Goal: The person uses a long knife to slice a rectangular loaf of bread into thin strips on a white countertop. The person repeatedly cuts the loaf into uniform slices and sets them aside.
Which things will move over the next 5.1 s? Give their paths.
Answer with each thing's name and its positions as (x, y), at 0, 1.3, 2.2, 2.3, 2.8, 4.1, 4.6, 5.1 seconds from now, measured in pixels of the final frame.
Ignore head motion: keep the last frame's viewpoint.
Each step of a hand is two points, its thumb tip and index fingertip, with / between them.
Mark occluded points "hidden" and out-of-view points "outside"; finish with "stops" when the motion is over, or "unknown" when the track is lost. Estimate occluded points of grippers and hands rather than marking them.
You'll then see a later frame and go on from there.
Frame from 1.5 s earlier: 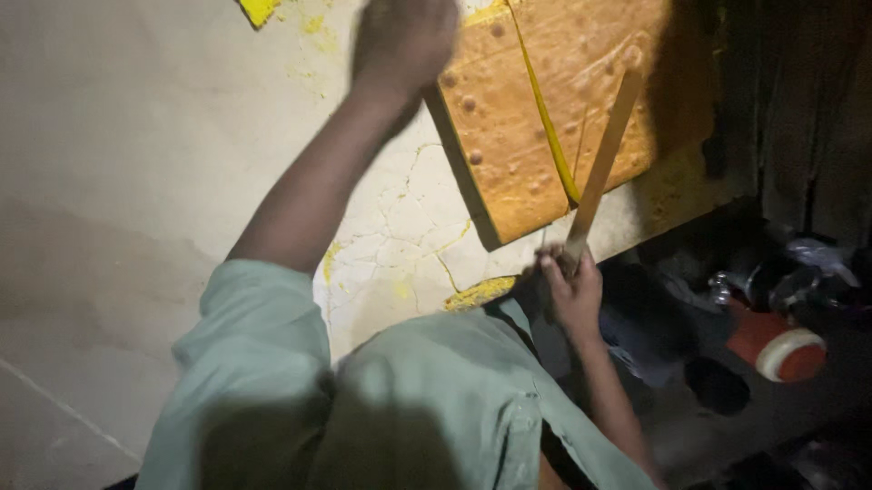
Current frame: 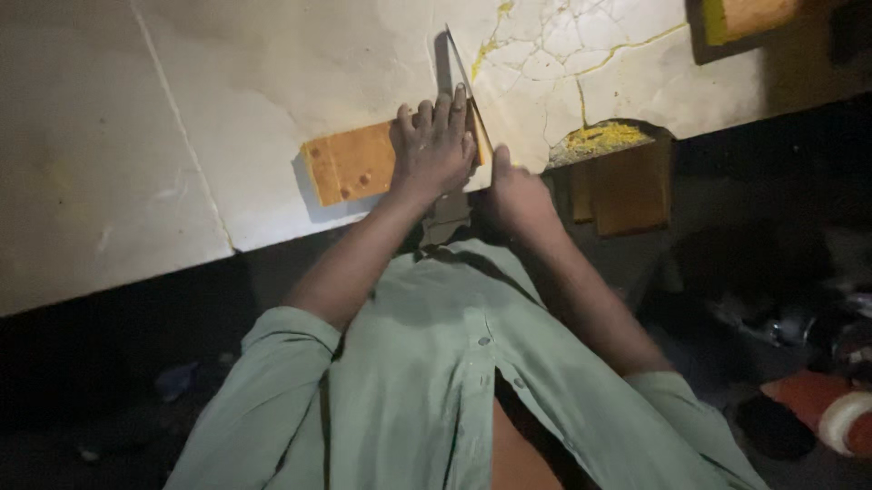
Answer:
long knife: (473, 102) (480, 165) (462, 101) (451, 88) (461, 113) (456, 128) (473, 185) (454, 168)
left hand: (469, 139)/(457, 86) (448, 137)/(438, 102) (457, 135)/(441, 89) (454, 133)/(437, 87) (455, 133)/(434, 86) (444, 137)/(421, 92) (441, 144)/(417, 97) (435, 143)/(414, 97)
right hand: (482, 194)/(501, 162) (503, 248)/(512, 207) (480, 190)/(487, 155) (474, 186)/(483, 146) (486, 211)/(493, 175) (484, 214)/(486, 181) (493, 262)/(493, 223) (474, 256)/(478, 206)

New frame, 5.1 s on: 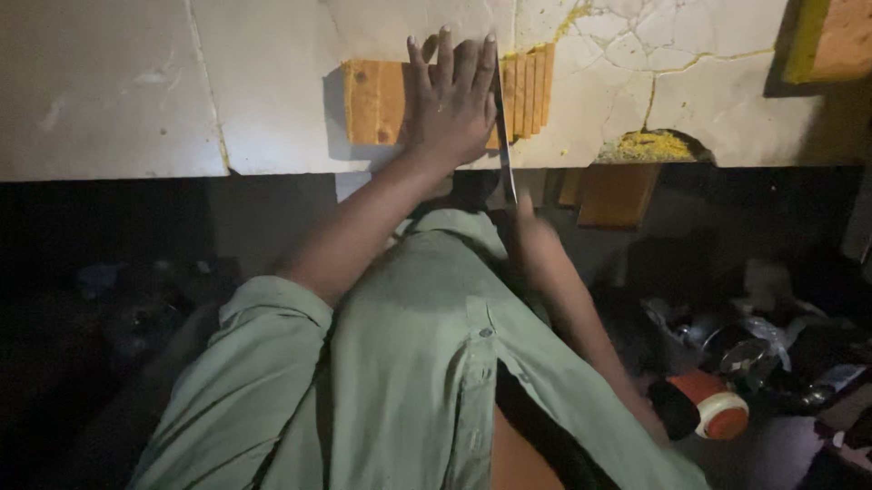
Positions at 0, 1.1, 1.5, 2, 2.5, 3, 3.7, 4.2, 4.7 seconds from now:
long knife: (504, 133) (487, 41) (484, 113) (489, 155) (474, 113) (463, 45) (455, 68) (456, 44) (453, 81)
left hand: (490, 99)/(486, 38) (482, 89)/(472, 29) (476, 99)/(468, 40) (470, 99)/(463, 41) (464, 95)/(455, 35) (459, 89)/(449, 27) (452, 92)/(440, 31) (439, 84)/(435, 27) (444, 93)/(433, 32)
right hand: (499, 233)/(518, 182) (479, 163)/(504, 115) (489, 212)/(504, 171) (492, 244)/(499, 200) (469, 203)/(484, 153) (460, 162)/(482, 108) (453, 189)/(472, 130) (450, 162)/(470, 115) (459, 183)/(468, 169)

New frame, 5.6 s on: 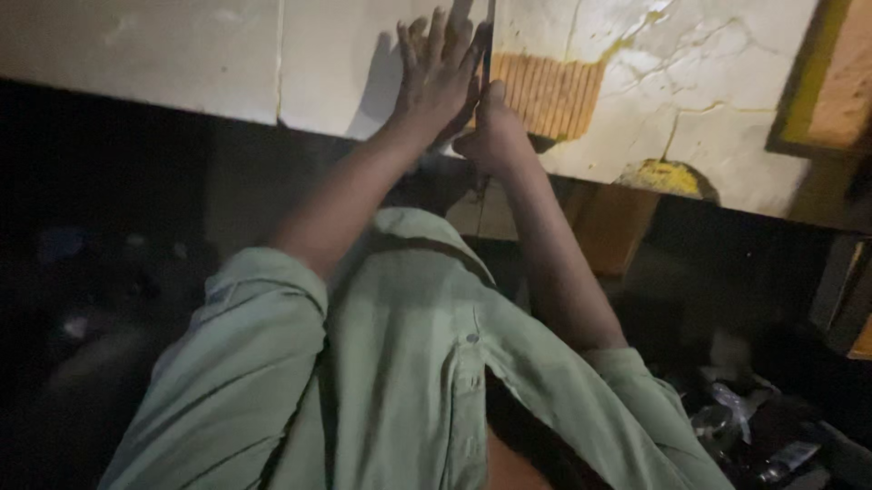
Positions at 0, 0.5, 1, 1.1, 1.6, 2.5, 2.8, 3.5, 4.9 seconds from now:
long knife: (488, 48) (486, 82) (482, 145) (479, 97) (476, 149) (471, 63) (459, 115) (455, 134) (442, 135)
left hand: (481, 79)/(483, 21) (481, 82)/(480, 23) (476, 95)/(474, 34) (474, 96)/(472, 34) (465, 89)/(467, 32) (453, 88)/(459, 28) (453, 82)/(453, 27) (449, 80)/(445, 24) (431, 84)/(432, 27)
right hand: (463, 151)/(493, 93) (463, 184)/(491, 135) (465, 244)/(486, 196) (461, 214)/(485, 166) (448, 243)/(475, 192) (449, 183)/(478, 129) (437, 218)/(466, 166) (439, 223)/(456, 170) (412, 243)/(437, 195)

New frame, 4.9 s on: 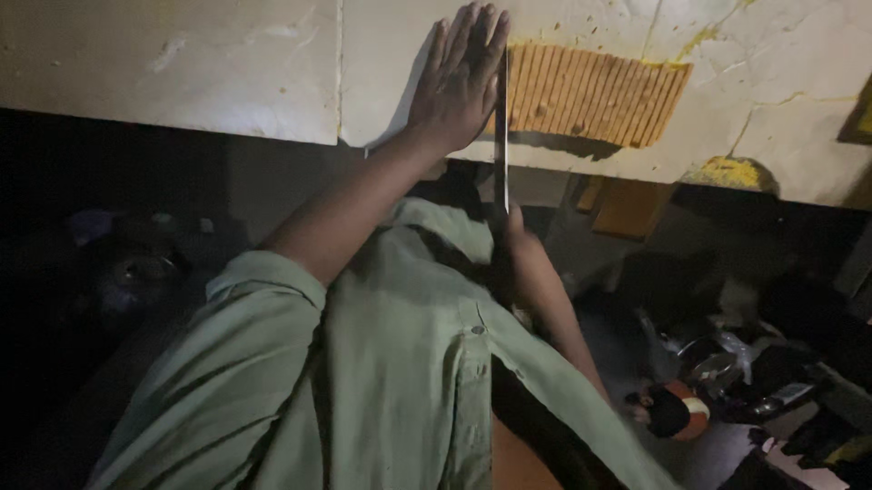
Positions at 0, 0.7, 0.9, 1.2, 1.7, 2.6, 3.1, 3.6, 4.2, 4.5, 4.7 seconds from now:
long knife: (503, 136) (493, 55) (488, 93) (475, 122) (618, 96) outside outside outside (658, 83) (705, 209) (715, 210)
rectangular golden bread loaf: (575, 93) (575, 91) (577, 95) (572, 101) (572, 89) (502, 67) outside hidden hidden hidden hidden
left hand: (493, 80)/(500, 20) (478, 73)/(470, 15) (476, 77)/(467, 28) (472, 80)/(464, 36) (449, 103)/(462, 45) (441, 130)/(418, 71) outside outside outside/(845, 488) outside outside
right hand: (472, 249)/(497, 200) (456, 153)/(496, 107) (449, 193)/(489, 145) (460, 203)/(474, 167) (536, 209)/(567, 178) (592, 88)/(602, 74) outside outside (591, 203)/(607, 184) (633, 266)/(645, 267) (641, 263)/(648, 264)

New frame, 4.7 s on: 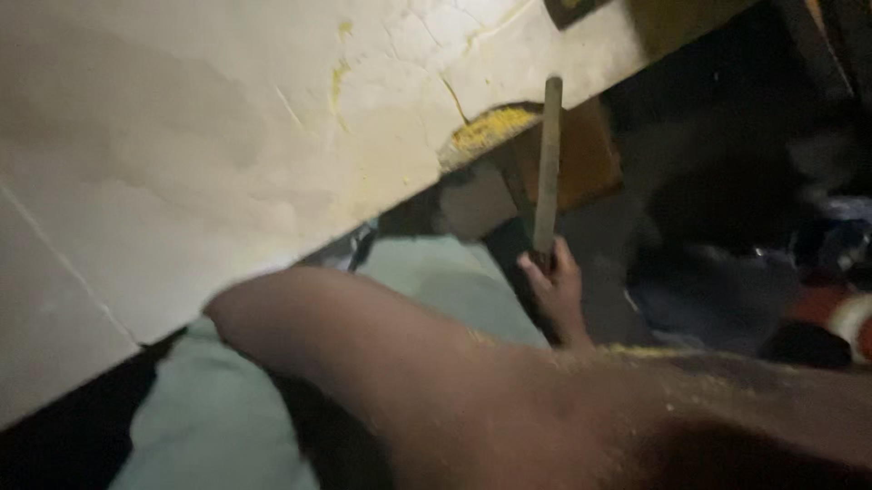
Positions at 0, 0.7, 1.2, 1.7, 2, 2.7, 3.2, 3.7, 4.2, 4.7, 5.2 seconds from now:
long knife: (548, 170) (612, 29) outside (419, 114) (401, 143) (335, 129) (352, 157) (403, 207) (352, 178) (329, 132) (360, 175)
rectangular golden bread loaf: (394, 16) (394, 16) outside (304, 199) (283, 198) (243, 230) (262, 228) (272, 221) stops
yellow bread end slice: hidden hidden hidden hidden hidden hidden (355, 161) (358, 98) stops
left hand: (701, 462)/(805, 404) outside outside (343, 214)/(282, 166) (386, 202)/(345, 120) (345, 177)/(316, 134) (346, 189)/(324, 152) (323, 170)/(300, 129) (340, 175)/(312, 139) (334, 178)/(299, 137) (337, 181)/(302, 140)
right hand: (523, 260)/(535, 255) (591, 117)/(607, 111) (581, 54)/(590, 28) (455, 194)/(445, 170) (447, 228)/(448, 203) (383, 220)/(387, 189) (393, 243)/(400, 226) (448, 287)/(444, 254) (407, 264)/(396, 219) (378, 228)/(379, 184) (413, 268)/(408, 222)

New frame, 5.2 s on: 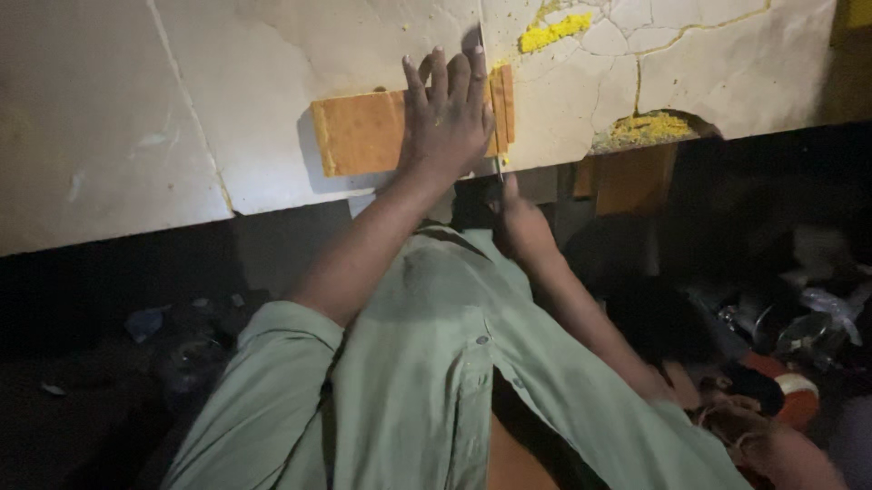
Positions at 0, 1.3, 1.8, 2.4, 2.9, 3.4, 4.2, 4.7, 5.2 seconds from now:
long knife: (492, 109) (499, 168) (465, 47) (469, 62) (472, 123) (473, 165) (470, 163) (450, 133) (430, 60)
left hand: (485, 110)/(473, 51) (472, 114)/(460, 58) (465, 106)/(452, 51) (459, 105)/(446, 48) (458, 112)/(442, 56) (453, 115)/(440, 60) (446, 115)/(429, 61) (438, 115)/(421, 60) (433, 110)/(414, 54)
right hand: (505, 222)/(519, 175) (519, 238)/(517, 247) (471, 174)/(493, 123) (481, 181)/(493, 136) (494, 214)/(498, 204) (478, 266)/(492, 202) (484, 231)/(488, 214) (466, 233)/(475, 188) (449, 178)/(465, 127)

